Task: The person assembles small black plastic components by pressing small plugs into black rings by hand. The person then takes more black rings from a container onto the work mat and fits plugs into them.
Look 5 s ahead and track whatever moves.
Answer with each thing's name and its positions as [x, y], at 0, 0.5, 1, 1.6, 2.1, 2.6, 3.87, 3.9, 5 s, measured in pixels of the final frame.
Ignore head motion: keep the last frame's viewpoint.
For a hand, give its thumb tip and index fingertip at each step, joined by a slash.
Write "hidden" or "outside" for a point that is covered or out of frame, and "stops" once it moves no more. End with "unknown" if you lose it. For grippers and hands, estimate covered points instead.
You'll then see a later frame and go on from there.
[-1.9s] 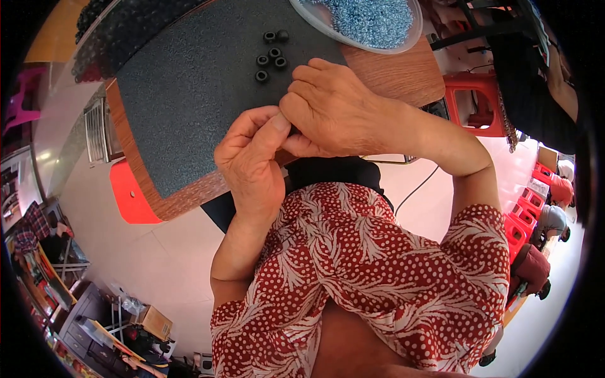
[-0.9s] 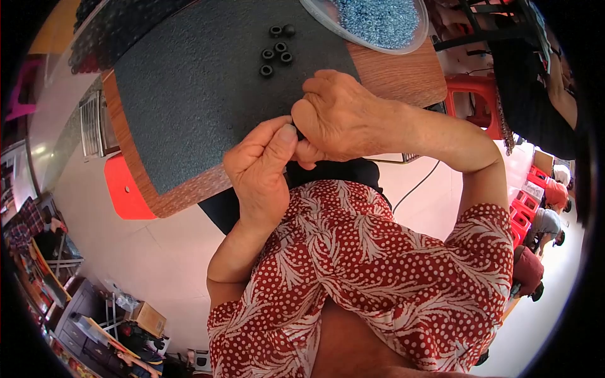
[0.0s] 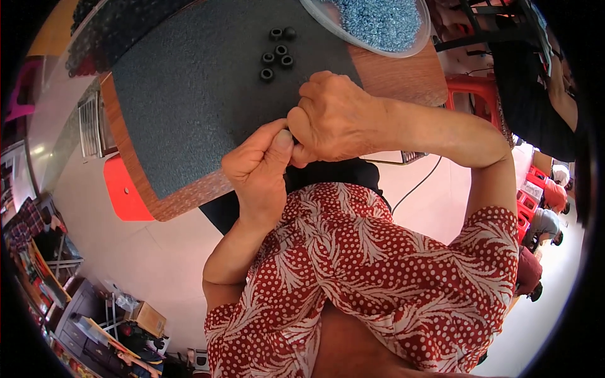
black plastic ring: [294, 139] [279, 125] [276, 120] [272, 118] [279, 115] [286, 111] hidden hidden hidden
left hand: [285, 133]/[296, 119] [278, 130]/[277, 113] [268, 122]/[274, 111] [262, 119]/[271, 107] [287, 136]/[293, 125] [278, 102]/[289, 106] [238, 95]/[248, 89] [239, 95]/[249, 89] outside/[86, 2]
right hand: [301, 146]/[318, 124] [299, 131]/[308, 116] [286, 142]/[295, 120] [288, 135]/[295, 112] [313, 150]/[319, 139] [299, 124]/[306, 103] [295, 38]/[286, 33] [295, 39]/[285, 34] outside

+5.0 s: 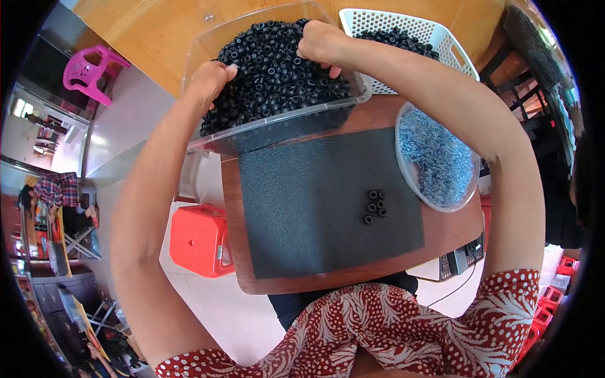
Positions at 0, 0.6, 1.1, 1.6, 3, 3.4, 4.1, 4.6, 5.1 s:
handful of black plastic rings: hidden hidden [268, 90] [276, 69] [321, 48] [321, 81] [315, 111] [318, 119] [328, 128]
left hand: [238, 68]/[226, 70] [262, 56]/[240, 68] [253, 54]/[256, 73] [259, 30]/[271, 38] outside [314, 49]/[312, 53] [304, 82]/[308, 82] [304, 93]/[304, 89] [311, 92]/[314, 90]
right hand: [299, 52]/[313, 53] [259, 55]/[281, 60] [257, 54]/[283, 60] [260, 31]/[280, 41] outside/[306, 3] [319, 49]/[323, 61] [314, 78]/[317, 87] [314, 88]/[317, 86] [326, 84]/[327, 85]

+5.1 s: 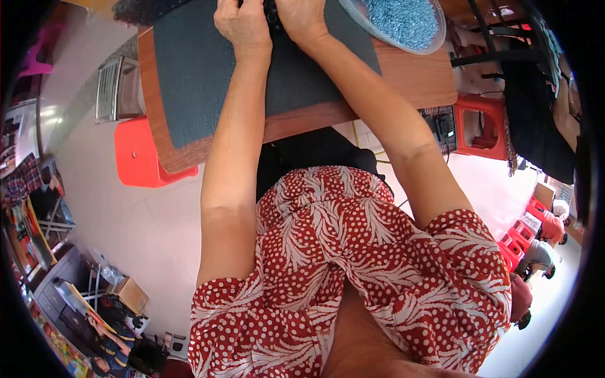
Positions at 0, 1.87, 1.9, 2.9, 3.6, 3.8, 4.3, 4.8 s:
handful of black plastic rings: [271, 13] [265, 38] [265, 38] [246, 32] [264, 5] stops
black plastic ring: hidden hidden hidden hidden [235, 127] [228, 95] [257, 65] [271, 54]
left hand: outside [209, 7]/outside [202, 12]/outside [281, 146]/[279, 128] [228, 125]/[234, 110] [214, 95]/[227, 80] [240, 62]/[249, 54] [256, 51]/[252, 44]
right hand: outside outside outside [227, 16]/[220, 0] [228, 44]/[227, 41] [243, 36]/[242, 34] [274, 63]/[267, 52] [289, 61]/[286, 44]

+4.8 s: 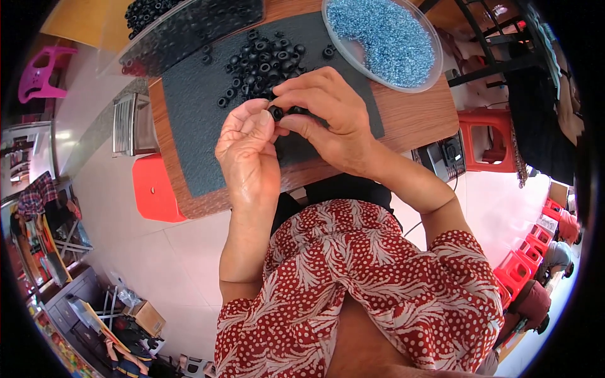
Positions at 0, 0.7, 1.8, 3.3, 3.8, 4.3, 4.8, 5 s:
black plastic ring: [275, 112] [332, 90] [316, 125] [307, 144] [302, 143] [301, 144] [297, 142] [297, 140]
left hand: [262, 110]/[258, 102] [327, 105]/[314, 78] [312, 124]/[310, 110] [301, 141]/[308, 133] [294, 142]/[302, 132] [293, 143]/[301, 132] [290, 141]/[297, 131] [289, 139]/[297, 129]
right hand: [291, 118]/[287, 104] [344, 98]/[336, 77] [332, 129]/[327, 114] [356, 48]/[351, 45] [358, 48]/[354, 46] [354, 52]/[352, 50] [352, 46]/[355, 42] [353, 45]/[358, 42]

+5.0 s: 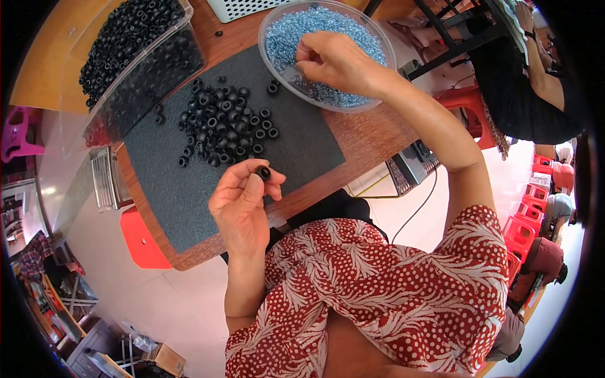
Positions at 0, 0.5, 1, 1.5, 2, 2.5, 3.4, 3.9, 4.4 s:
black plastic ring: [263, 172] [263, 171] [260, 160] [254, 152] [251, 159] [252, 175] [212, 194] [210, 191] [212, 187]
small translucent blue plug: hidden hidden [282, 103] [252, 151] [251, 158] [235, 172] [211, 193] [209, 189] [212, 186]
left hand: [254, 173]/[262, 162] [254, 172]/[262, 160] [252, 163]/[260, 151] [244, 157]/[250, 141] [241, 162]/[248, 146] [244, 178]/[249, 161] [206, 199]/[211, 185] [202, 196]/[207, 183] [205, 192]/[210, 179]
right hand: [304, 64]/[308, 59] [297, 59]/[303, 59] [285, 92]/[275, 85] [261, 142]/[252, 129] [272, 159]/[253, 146] [281, 189]/[261, 172] [271, 159]/[264, 150] [243, 169]/[233, 157] [222, 138]/[218, 133]

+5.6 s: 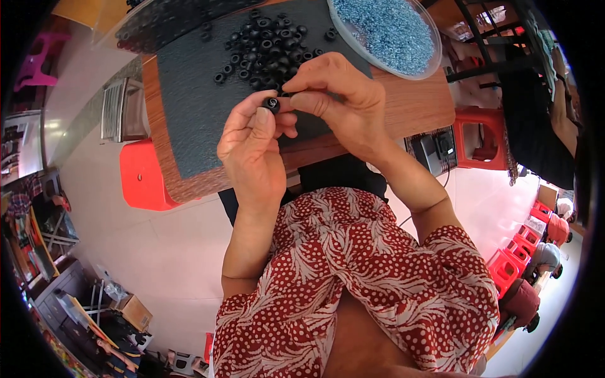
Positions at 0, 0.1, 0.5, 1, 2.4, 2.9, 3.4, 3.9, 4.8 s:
black plastic ring: [271, 105] [275, 105] [286, 104] [295, 108] [299, 111] [303, 112] [302, 113] [303, 114] [312, 122]
small translucent blue plug: [272, 103] [276, 103] [286, 103] hidden hidden hidden hidden hidden hidden
left hand: [263, 110]/[269, 93] [267, 110]/[273, 93] [279, 110]/[281, 91] [288, 111]/[291, 97] [296, 113]/[295, 99] [296, 113]/[299, 102] [296, 115]/[298, 104] [301, 115]/[301, 103] [299, 115]/[309, 111]
right hand: [297, 100]/[294, 88] [299, 96]/[296, 83] [304, 98]/[298, 85] [314, 104]/[307, 96] [316, 111]/[313, 102] [316, 111]/[313, 103] [316, 110]/[315, 103] [318, 111]/[315, 106] [325, 127]/[324, 109]

